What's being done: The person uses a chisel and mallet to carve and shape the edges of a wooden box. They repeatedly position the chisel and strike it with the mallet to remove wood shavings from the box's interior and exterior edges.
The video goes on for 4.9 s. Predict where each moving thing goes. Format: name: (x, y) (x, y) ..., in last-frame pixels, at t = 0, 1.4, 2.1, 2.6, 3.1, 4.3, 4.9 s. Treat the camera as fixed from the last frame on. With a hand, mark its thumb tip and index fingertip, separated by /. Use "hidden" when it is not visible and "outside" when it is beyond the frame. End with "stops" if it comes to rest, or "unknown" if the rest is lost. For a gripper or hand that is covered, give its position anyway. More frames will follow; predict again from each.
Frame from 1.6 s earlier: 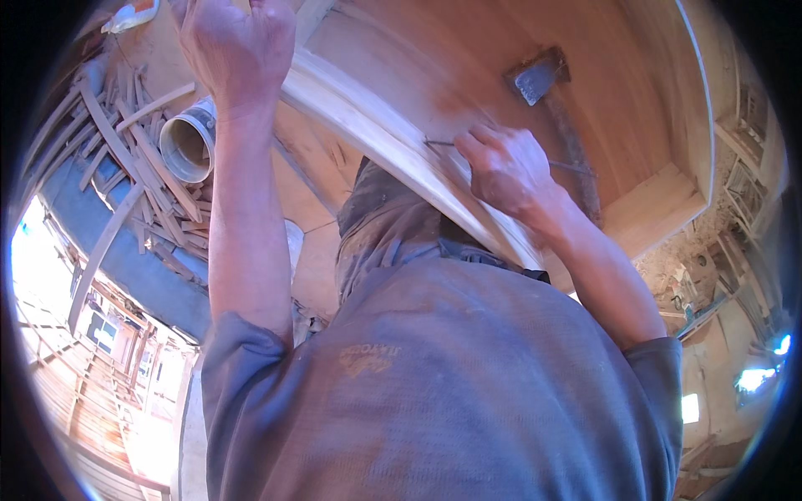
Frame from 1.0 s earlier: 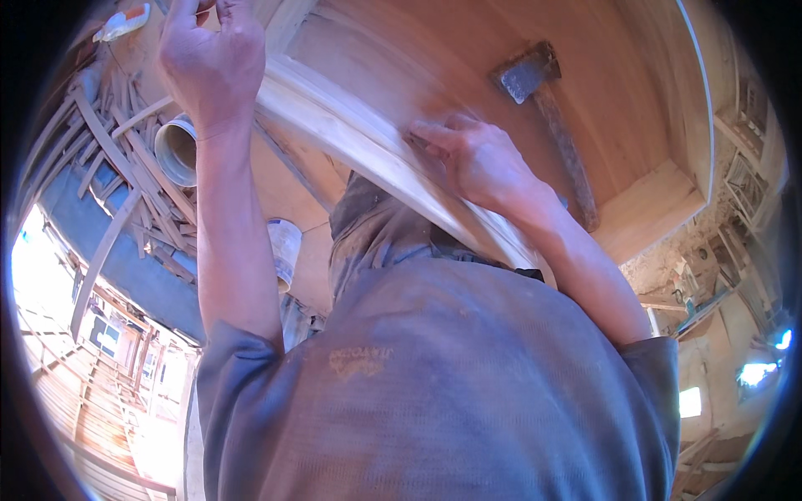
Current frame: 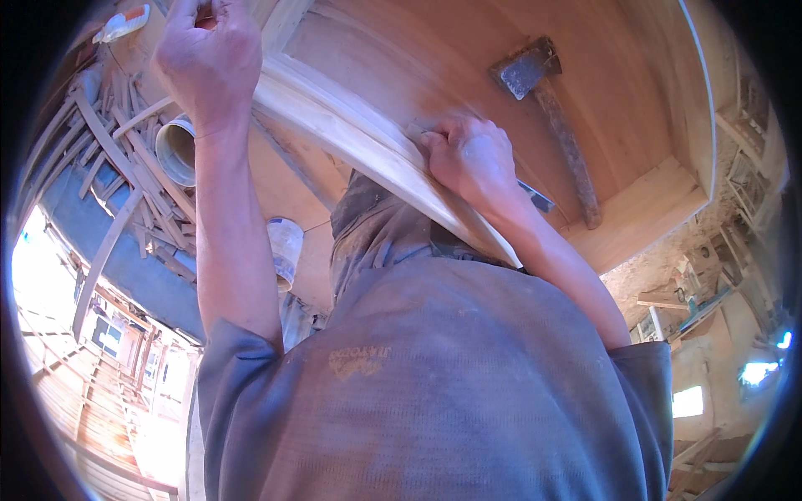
flat steel chisel: (482, 169) (485, 162) (486, 146) (482, 153) (472, 156) (496, 147) (491, 160)
right hand: (433, 137)/(439, 139) (425, 133)/(435, 136) (452, 125)/(452, 125) (440, 133)/(447, 138) (437, 133)/(440, 135) stops

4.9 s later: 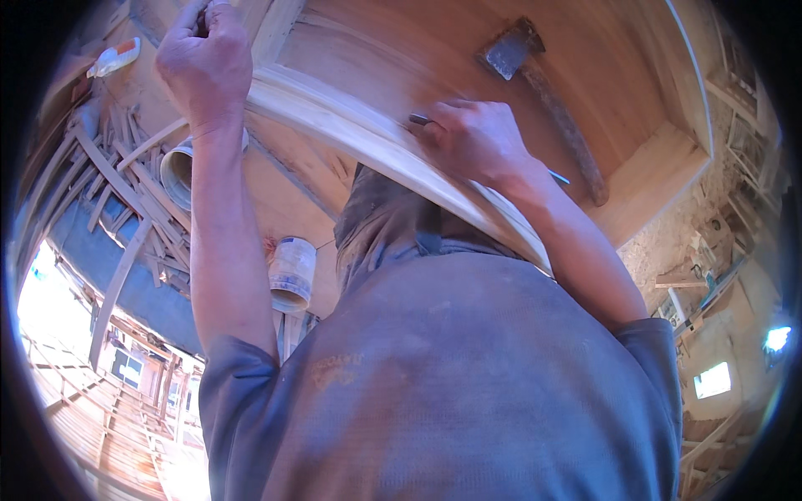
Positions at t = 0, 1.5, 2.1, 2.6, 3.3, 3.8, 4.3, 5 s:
hatchet with wooden handle: (549, 100) (549, 100) (545, 90) (484, 146) (486, 146) (482, 149) (566, 128) (566, 128)
flat steel chisel: (491, 148) (523, 185) (349, 155) (207, 71) (189, 59) (213, 59) stops
left hand: (219, 1)/outside (424, 101)/(439, 74) (374, 88)/(375, 52) (225, 31)/(205, 19) (215, 37)/(207, 26) (233, 28)/(221, 19) stops
right hand: (432, 131)/(440, 132) (501, 148)/(499, 155) (545, 99)/(553, 68) (494, 174)/(476, 124) (476, 162)/(481, 125) (484, 164)/(475, 124) (474, 161)/(472, 107) (468, 170)/(461, 145)

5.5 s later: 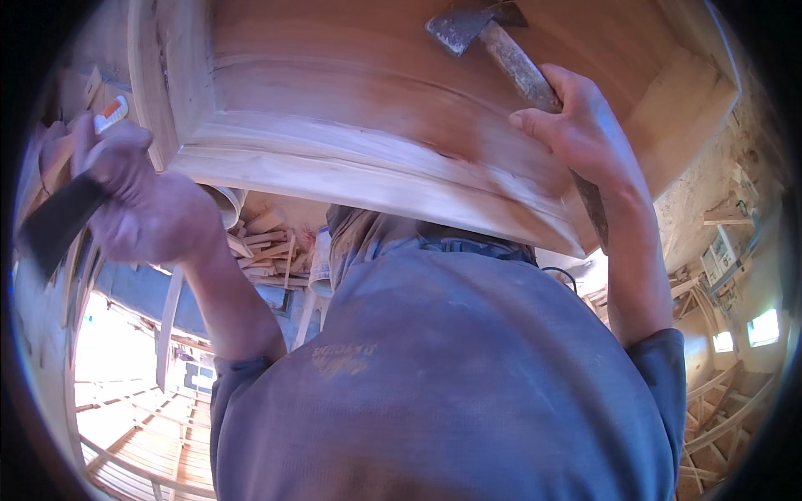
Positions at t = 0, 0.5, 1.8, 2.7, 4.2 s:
hatchet with wooden handle: (541, 94) (705, 264) (671, 286) (701, 251) (728, 244)
flat steel chisel: (90, 190) (494, 74) (590, 128) (610, 135) (616, 150)
left hand: (99, 158)/(84, 119) outside/(536, 18) (635, 112)/(600, 139) (648, 136)/(610, 157) (651, 166)/(612, 177)
right hand: (519, 116)/(533, 99) (685, 284)/(691, 238) (649, 291)/(661, 273) (677, 264)/(699, 231) (705, 238)/(733, 208)

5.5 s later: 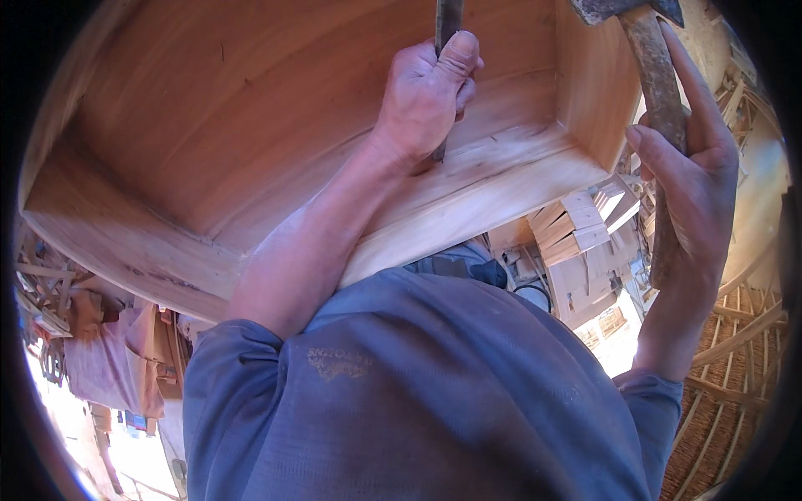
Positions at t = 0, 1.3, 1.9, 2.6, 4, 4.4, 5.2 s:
hatchet with wooden handle: (662, 94) (578, 58) (542, 56) (542, 56) (542, 56) (542, 56) (542, 34)
flat steel chisel: (445, 63) (379, 55) (504, 235) (497, 196) (485, 206) (488, 200) (320, 211)
left hand: (470, 34)/(477, 77) (413, 54)/(422, 77) (514, 257)/(533, 250) (527, 232)/(546, 216) (523, 243)/(509, 230) (527, 237)/(522, 223) (300, 232)/(308, 215)
right hand: (636, 134)/(659, 51) (579, 95)/outside (530, 295)/(547, 247) (551, 232)/(556, 224) (552, 258)/(550, 235) (544, 254)/(550, 229) (528, 52)/outside

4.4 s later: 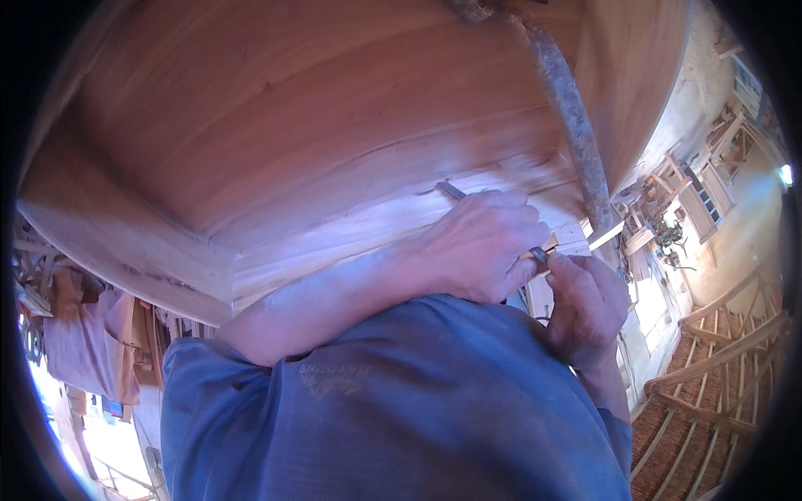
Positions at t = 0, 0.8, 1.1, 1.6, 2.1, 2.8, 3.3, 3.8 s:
hatchet with wooden handle: (564, 98) (569, 76) (532, 146) (541, 136) (567, 111) (525, 168) (531, 169) (496, 176)
flat steel chisel: (495, 225) (329, 218) (316, 265) (322, 254) (438, 159) (313, 252) (306, 262) (283, 267)
left hand: (526, 262)/(523, 249) (308, 238)/(317, 221) (305, 287)/(309, 259) (307, 275)/(310, 256) (453, 174)/(434, 164) (297, 259)/(292, 242) (288, 262)/(282, 253) (270, 263)/(258, 259)
right hand: (542, 281)/(550, 260) (551, 91)/(544, 26) (575, 157)/(507, 116) (584, 163)/(518, 109) (599, 139)/(564, 81) (537, 186)/(497, 154) (557, 184)/(505, 145) (526, 179)/(465, 161)

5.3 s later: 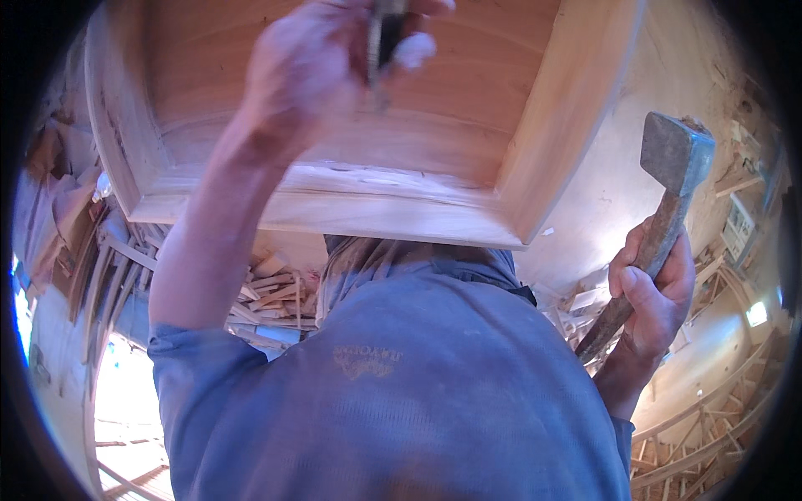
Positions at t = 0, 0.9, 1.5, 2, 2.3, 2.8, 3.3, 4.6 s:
hatchet with wooden handle: (662, 232) (634, 225) (646, 148) (712, 143) (662, 128) outside (330, 38) (330, 38)
flat steel chisel: (380, 31) (460, 113) (463, 124) (469, 124) (427, 67) (348, 151) (448, 150) (441, 142)
left hand: outside (460, 134)/(476, 128) (459, 144)/(475, 141) (461, 144)/(477, 141) (435, 83)/(451, 82) (343, 170)/(366, 133) (489, 160)/(475, 126) (480, 112)/(470, 113)
right hand: (631, 275)/(647, 223) (600, 271)/(623, 219) (645, 177)/(665, 88) (670, 168)/(693, 93) (654, 168)/(642, 77) outside (520, 133)/(515, 125) (479, 109)/(482, 104)

